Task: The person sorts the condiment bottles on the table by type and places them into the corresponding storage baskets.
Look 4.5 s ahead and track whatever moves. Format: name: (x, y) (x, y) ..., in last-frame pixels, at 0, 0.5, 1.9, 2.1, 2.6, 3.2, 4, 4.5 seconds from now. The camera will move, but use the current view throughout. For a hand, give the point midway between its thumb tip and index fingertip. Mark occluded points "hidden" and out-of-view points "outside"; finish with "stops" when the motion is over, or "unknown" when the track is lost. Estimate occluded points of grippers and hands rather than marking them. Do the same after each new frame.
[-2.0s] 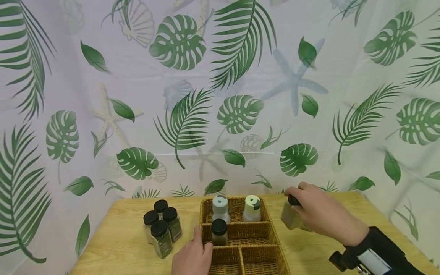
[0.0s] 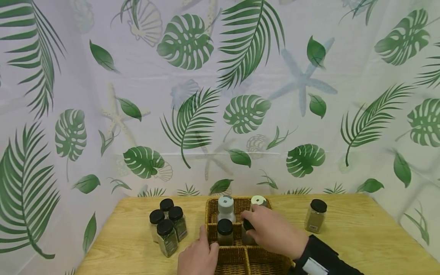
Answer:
right hand: (248, 220) (247, 221) (252, 217) (262, 209) (286, 202) (303, 201) (309, 201) (312, 202)

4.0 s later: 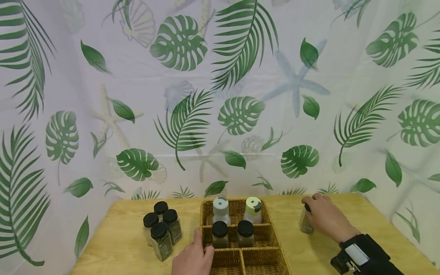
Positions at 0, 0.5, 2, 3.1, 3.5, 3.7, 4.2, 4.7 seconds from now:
black-capped jar of brown spice: (307, 218) (307, 218) (303, 219) (285, 218) (275, 220) (270, 222) (265, 229) (265, 232)
right hand: (303, 201) (307, 203) (300, 201) (284, 200) (274, 203) (270, 205) (265, 211) (264, 216)

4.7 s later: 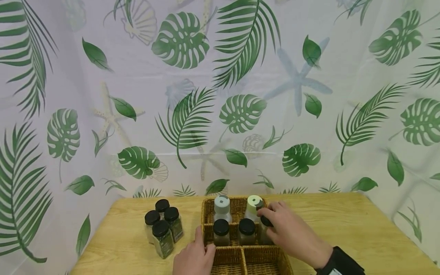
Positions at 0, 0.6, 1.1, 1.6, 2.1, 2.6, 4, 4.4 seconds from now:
left hand: (213, 227) (213, 227) (213, 228) (214, 228) (214, 228) (213, 228) (198, 220) (183, 215)
right hand: (265, 215) (264, 220) (262, 219) (274, 206) (274, 206) (270, 207) stops

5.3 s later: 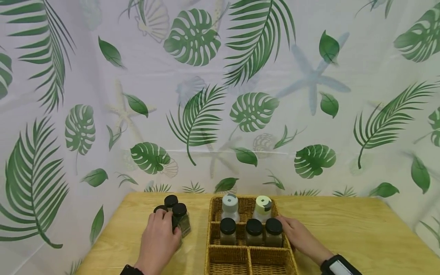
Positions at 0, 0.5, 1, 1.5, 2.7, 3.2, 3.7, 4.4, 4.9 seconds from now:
black-capped jar of green herbs: (174, 228) (177, 233) (184, 226) (215, 225) (289, 260) (290, 264) (290, 265) (282, 261) (282, 261)
left hand: (185, 214) (186, 214) (193, 208) (222, 210) (288, 246) (292, 252) (295, 250) (267, 219) (223, 202)

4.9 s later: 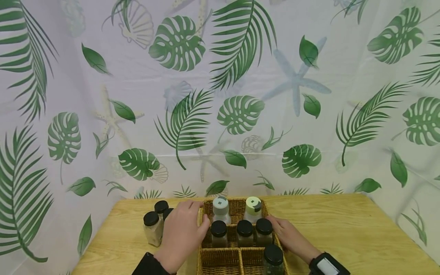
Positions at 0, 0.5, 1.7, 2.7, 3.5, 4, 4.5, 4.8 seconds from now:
black-capped labeled jar of green herbs: (167, 215) hidden (178, 227) (180, 225) (194, 220) (219, 228) (248, 241) (259, 248)
left hand: (213, 204) (188, 202) (187, 209) (189, 204) (202, 199) (227, 205) (253, 220) (263, 229)

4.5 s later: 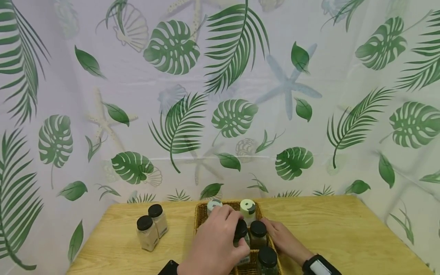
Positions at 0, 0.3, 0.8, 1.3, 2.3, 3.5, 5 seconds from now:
black-capped labeled jar of green herbs: (242, 242) (253, 250) (253, 258) (255, 259) (250, 260) stops
left hand: (247, 222) (257, 230) (258, 244) (259, 248) (249, 232) (189, 203) (172, 205)

